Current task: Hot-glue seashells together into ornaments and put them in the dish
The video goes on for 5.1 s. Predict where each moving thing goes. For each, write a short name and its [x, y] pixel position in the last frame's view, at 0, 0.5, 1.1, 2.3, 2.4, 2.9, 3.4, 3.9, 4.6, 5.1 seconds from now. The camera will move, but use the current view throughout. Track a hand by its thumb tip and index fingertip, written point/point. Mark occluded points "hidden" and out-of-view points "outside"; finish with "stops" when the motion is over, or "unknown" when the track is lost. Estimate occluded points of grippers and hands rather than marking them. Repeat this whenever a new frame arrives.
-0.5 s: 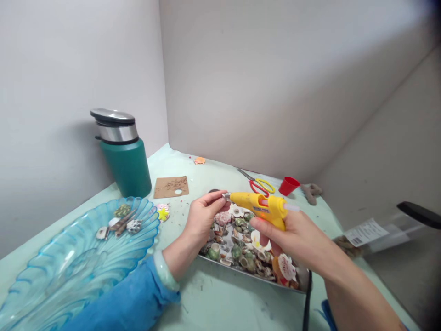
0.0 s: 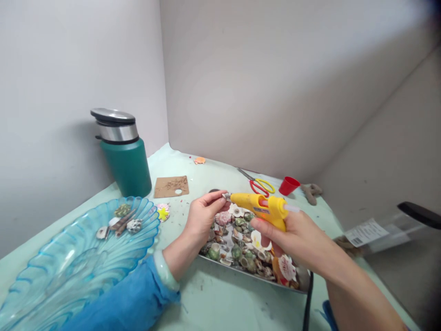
yellow hot glue gun: [267, 209] [267, 210] [268, 209] [270, 210] [270, 210] [270, 211] [270, 210] [275, 207] [246, 244] [240, 248]
small gray-white seashell: [226, 197] [227, 197] [227, 197] [228, 197] [228, 197] [227, 197] [229, 198] [225, 195] [233, 200] [241, 208]
left hand: [228, 199]/[227, 192] [229, 200]/[228, 193] [229, 200]/[228, 193] [230, 200]/[229, 194] [229, 200]/[229, 194] [229, 199]/[228, 193] [231, 201]/[231, 195] [226, 197]/[225, 192] [234, 203]/[234, 198] [241, 210]/[241, 205]
right hand: [252, 220]/[264, 237] [252, 220]/[266, 238] [252, 220]/[267, 242] [255, 220]/[272, 245] [254, 221]/[272, 245] [254, 222]/[270, 242] [254, 222]/[271, 244] [260, 218]/[278, 238] [251, 241]/[256, 230] [245, 216]/[243, 211]

